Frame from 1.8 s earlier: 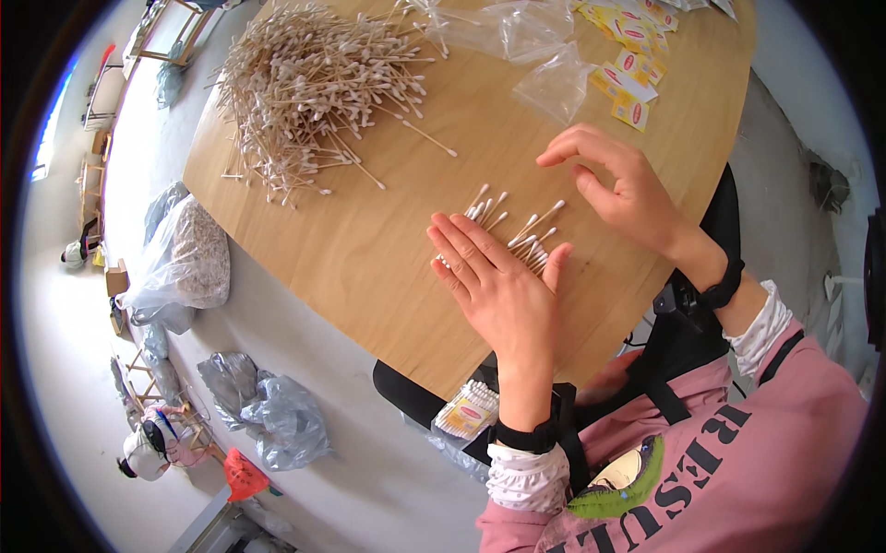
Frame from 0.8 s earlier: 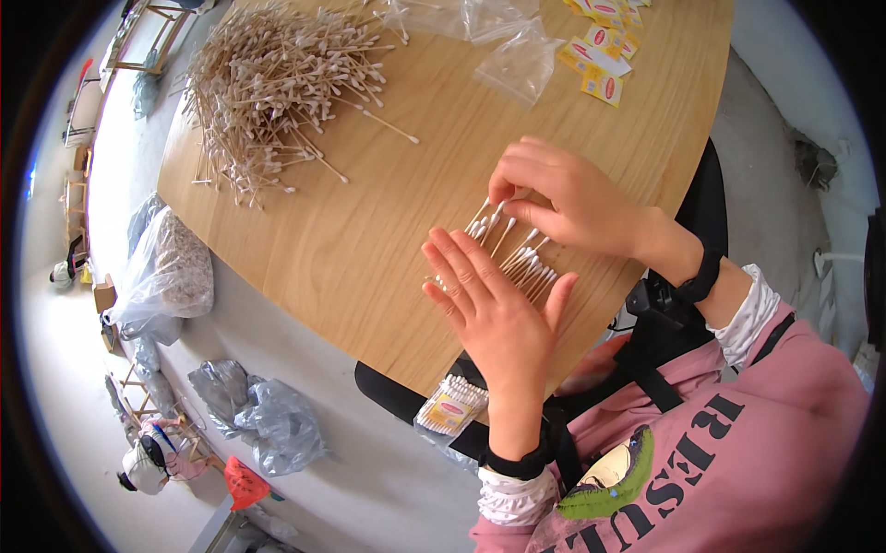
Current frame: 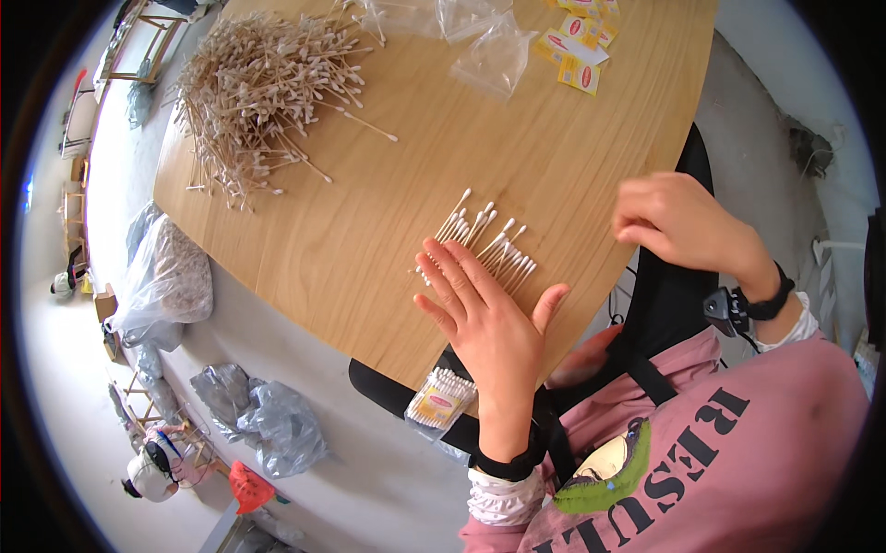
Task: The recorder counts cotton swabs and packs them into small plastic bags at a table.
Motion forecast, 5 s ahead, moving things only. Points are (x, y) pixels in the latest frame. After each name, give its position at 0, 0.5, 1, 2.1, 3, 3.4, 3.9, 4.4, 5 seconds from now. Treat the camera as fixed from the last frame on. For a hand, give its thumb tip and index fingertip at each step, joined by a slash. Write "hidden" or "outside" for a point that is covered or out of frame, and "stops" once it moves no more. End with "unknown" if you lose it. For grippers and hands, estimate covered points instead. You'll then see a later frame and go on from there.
row of wooden cotton swabs: (487, 252) (495, 261) (477, 252) (468, 251) (468, 251) (465, 244) (461, 247) (456, 246) (471, 258)
single cotton swab: hidden hidden hidden hidden hidden hidden hidden (483, 262) (573, 152)
left hand: (560, 282)/(448, 242) (587, 286)/(473, 249) (558, 283)/(437, 254) (481, 340)/(474, 349) (428, 324)/(403, 296) (574, 282)/(482, 261) (612, 289)/(521, 264) (611, 289)/(519, 262) (594, 321)/(519, 287)
right hand: (623, 232)/(629, 225) (605, 247)/(586, 231) (549, 244)/(527, 231) (554, 271)/(558, 265) (533, 201)/(499, 178) (514, 238)/(512, 234) (505, 241)/(507, 235) (506, 249)/(499, 239) (615, 158)/(609, 141)

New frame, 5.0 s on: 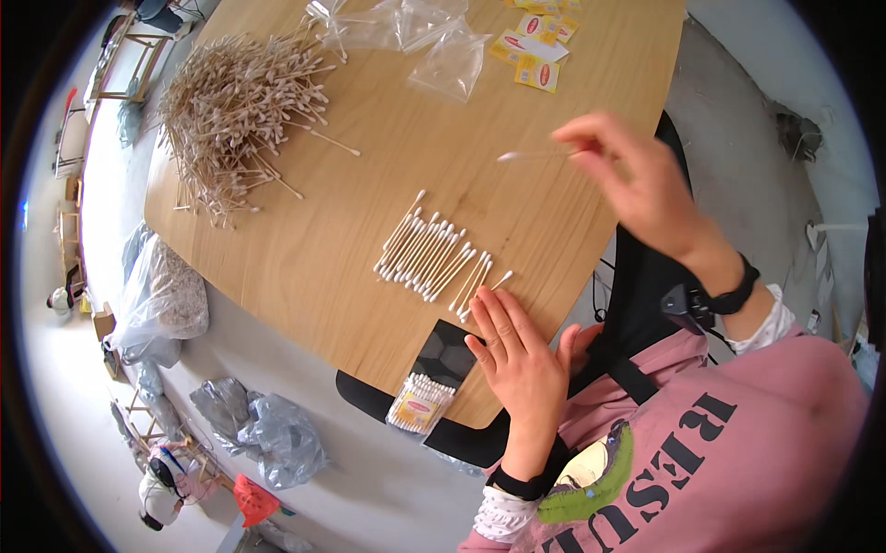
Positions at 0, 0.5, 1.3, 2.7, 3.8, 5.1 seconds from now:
single cotton swab: (537, 153) (702, 123) hidden hidden hidden hidden
left hand: (576, 322)/(496, 291) (461, 312)/(443, 304) (482, 321)/(476, 322) (506, 279)/(394, 264) (375, 356)/(353, 289) (490, 322)/(387, 316)
right hand: (581, 156)/(573, 139) (715, 140)/(713, 131) outside/(694, 521) (739, 136)/(745, 133) (458, 190)/(419, 186) (715, 123)/(717, 118)

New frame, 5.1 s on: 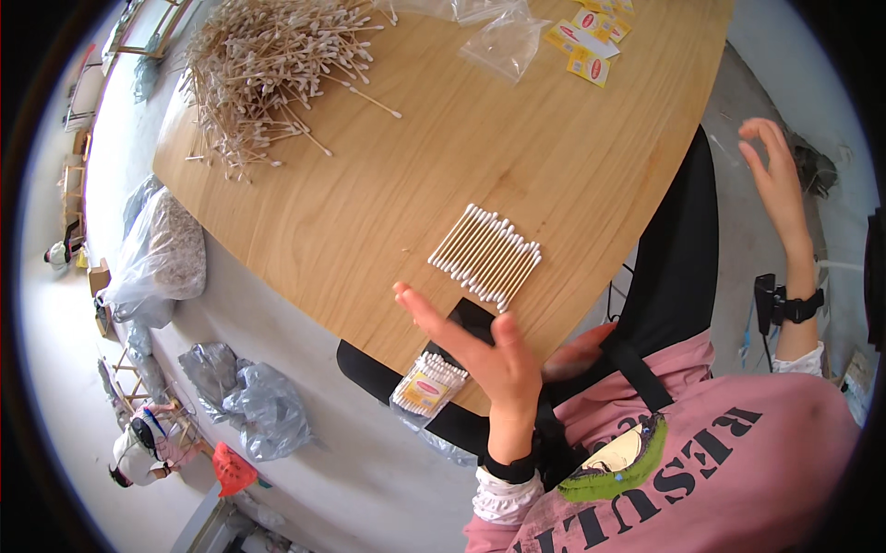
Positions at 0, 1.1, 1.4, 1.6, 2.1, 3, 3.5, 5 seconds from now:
left hand: (516, 307)/(403, 291) (503, 248)/(399, 237) (555, 248)/(441, 227) (553, 250)/(439, 227) (552, 272)/(434, 243) (403, 329)/(367, 269) (414, 320)/(375, 256) unknown
right hand: (743, 140)/(744, 135) (488, 206)/(480, 186) (482, 221)/(486, 213) (483, 213)/(482, 205) (724, 153)/(721, 155) (547, 221)/(493, 162) (529, 196)/(460, 167) (559, 239)/(551, 252)

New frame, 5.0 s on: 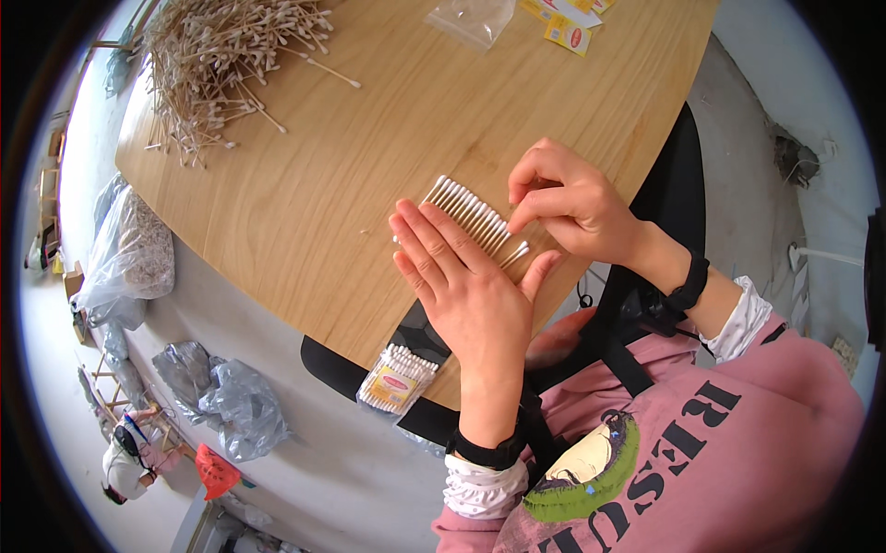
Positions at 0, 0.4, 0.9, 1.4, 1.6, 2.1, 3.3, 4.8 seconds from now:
row of wooden cotton swabs: (464, 225) (468, 225) (469, 226) (472, 228) (471, 228) (483, 236) (486, 258) (466, 278)
right hand: (534, 215)/(527, 229) (532, 208)/(518, 225) (535, 200)/(514, 219) (523, 203)/(510, 216) (516, 199)/(506, 210) (516, 198)/(493, 204) (447, 163)/(440, 145) (446, 238)/(408, 186)

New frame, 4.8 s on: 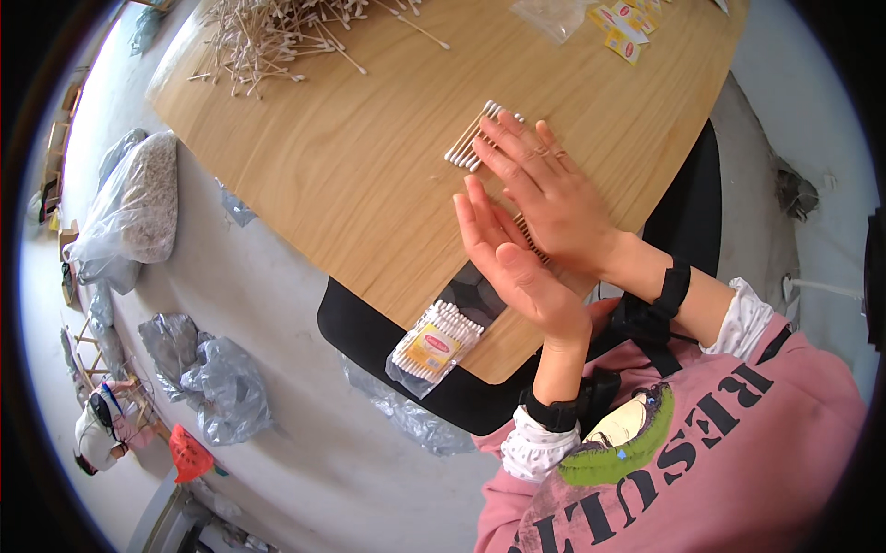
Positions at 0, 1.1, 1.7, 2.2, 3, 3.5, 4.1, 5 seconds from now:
small plastic bag of cotton swabs with yellow label: (435, 344) (450, 322) (444, 328) (445, 331) (413, 401) (523, 298) (529, 276) (535, 289)
row of wooden cotton swabs: (526, 236) (474, 293) hidden hidden hidden hidden hidden hidden
left hand: (494, 255)/(455, 198) (379, 312)/(420, 326) (378, 316)/(419, 328) (466, 341)/(409, 313) (406, 374)/(386, 370) (520, 299)/(508, 278) (497, 280)/(502, 256) (522, 297)/(517, 277)
right hand: (503, 202)/(477, 146) (443, 259)/(398, 226) (422, 284)/(378, 254) (477, 245)/(417, 218) (513, 294)/(474, 267) (547, 281)/(499, 267) (541, 262)/(504, 254) (545, 297)/(524, 282)

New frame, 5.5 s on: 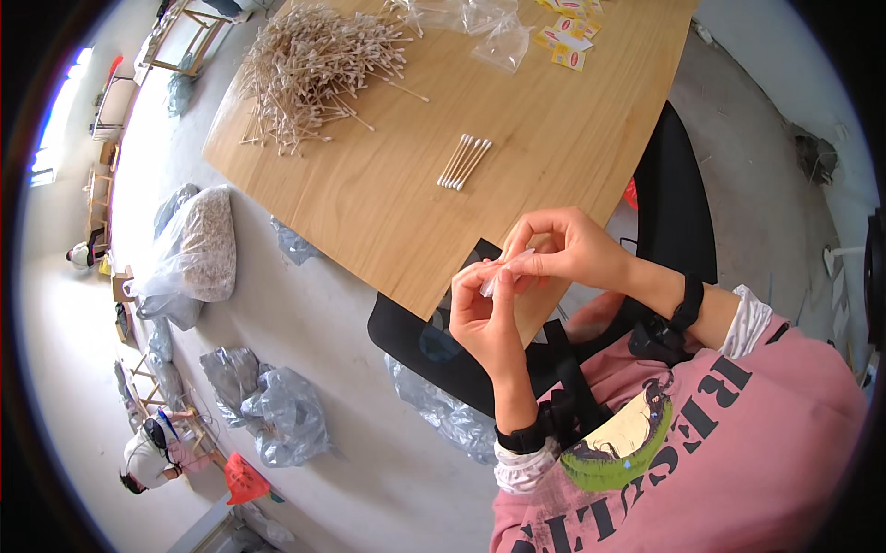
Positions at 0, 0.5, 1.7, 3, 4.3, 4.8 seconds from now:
small plastic bag of cotton swabs with yellow label: (508, 275) (506, 276) (537, 390) (510, 417) (552, 345) (540, 365)
left hand: (500, 269)/(495, 269) (486, 288)/(493, 271) (533, 382)/(521, 388) (496, 411)/(487, 415) (534, 330)/(517, 332) (533, 377)/(504, 398)
right hand: (514, 262)/(514, 263) (512, 267)/(505, 264) (539, 383)/(538, 381) (525, 396)/(527, 402) (545, 318)/(550, 308) (563, 337)/(582, 310)

